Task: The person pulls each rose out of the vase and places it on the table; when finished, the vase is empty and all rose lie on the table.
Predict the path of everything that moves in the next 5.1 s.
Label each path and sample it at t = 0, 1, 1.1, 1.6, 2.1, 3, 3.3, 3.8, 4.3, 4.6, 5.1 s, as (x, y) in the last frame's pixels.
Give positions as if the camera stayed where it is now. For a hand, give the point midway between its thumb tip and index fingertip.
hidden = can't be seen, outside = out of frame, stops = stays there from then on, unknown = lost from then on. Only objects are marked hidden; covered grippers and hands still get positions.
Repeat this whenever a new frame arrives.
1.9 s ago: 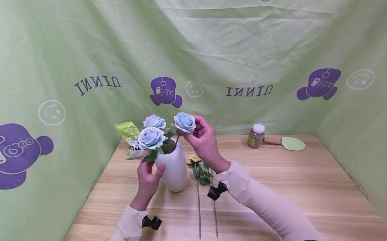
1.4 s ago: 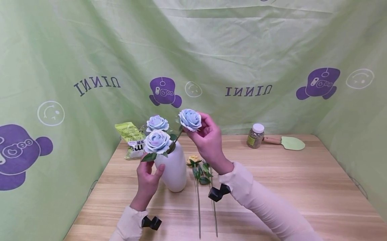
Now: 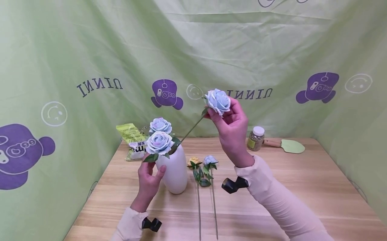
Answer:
light blue rose: (218, 102) (245, 82) (252, 80) (248, 100) (236, 126) (227, 151) (225, 154) (222, 157) stops
right hand: (213, 104) (238, 85) (245, 84) (242, 103) (234, 130) (227, 158) (225, 159) (222, 164) stops

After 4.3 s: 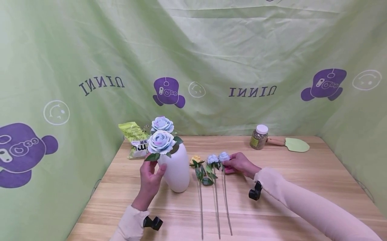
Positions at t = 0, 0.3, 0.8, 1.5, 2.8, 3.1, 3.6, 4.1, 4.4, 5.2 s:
light blue rose: (161, 142) (161, 142) (161, 142) (161, 142) (161, 142) (161, 142) (164, 136) (173, 131) (181, 129) (192, 131)
right hand: (225, 164) (224, 165) (226, 165) (234, 144) (177, 146) (169, 149) (166, 145) (172, 139) (179, 136) (187, 137)

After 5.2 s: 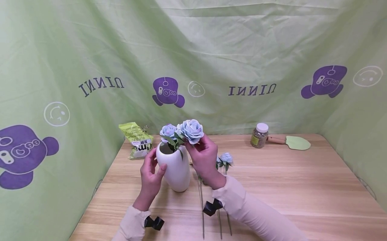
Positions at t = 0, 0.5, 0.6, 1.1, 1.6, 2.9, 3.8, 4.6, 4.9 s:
light blue rose: (192, 131) (198, 127) (199, 126) (205, 123) (211, 116) (238, 104) (271, 92) (247, 99) (241, 113)
right hand: (186, 136) (193, 132) (194, 131) (199, 127) (204, 121) (225, 108) (251, 99) (239, 112) (238, 126)

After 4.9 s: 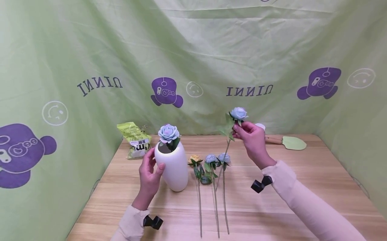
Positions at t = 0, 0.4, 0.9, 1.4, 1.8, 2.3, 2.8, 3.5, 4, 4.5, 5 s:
light blue rose: (238, 114) (239, 129) (242, 136) (237, 146) (237, 151) (234, 155) stops
right hand: (235, 126) (238, 141) (244, 148) (240, 157) (239, 163) (236, 167) (234, 169) (241, 170) (222, 152) (183, 135) (169, 137)

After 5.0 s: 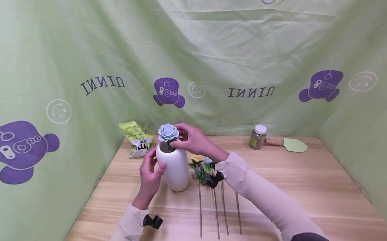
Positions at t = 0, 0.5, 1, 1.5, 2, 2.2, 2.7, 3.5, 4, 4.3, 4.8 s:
light blue rose: (168, 133) (166, 132) (160, 138) (160, 140) (166, 128) (167, 126) (174, 122) (196, 113) (212, 105) (220, 99) (226, 90)
right hand: (171, 137) (169, 137) (169, 135) (161, 141) (167, 129) (169, 128) (175, 125) (197, 115) (212, 107) (219, 102) (224, 92)

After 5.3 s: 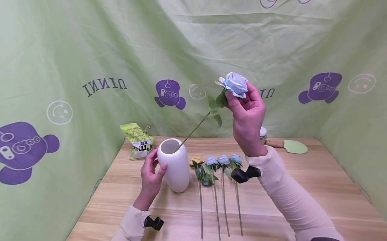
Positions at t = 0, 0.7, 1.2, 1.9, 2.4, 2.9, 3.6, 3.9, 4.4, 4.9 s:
light blue rose: (235, 84) (251, 71) (243, 85) (244, 120) (255, 144) (253, 153) (249, 156) (246, 157) (243, 159) (245, 161)
right hand: (232, 86) (246, 73) (242, 88) (245, 124) (256, 147) (253, 157) (251, 160) (247, 161) (244, 165) (249, 164)

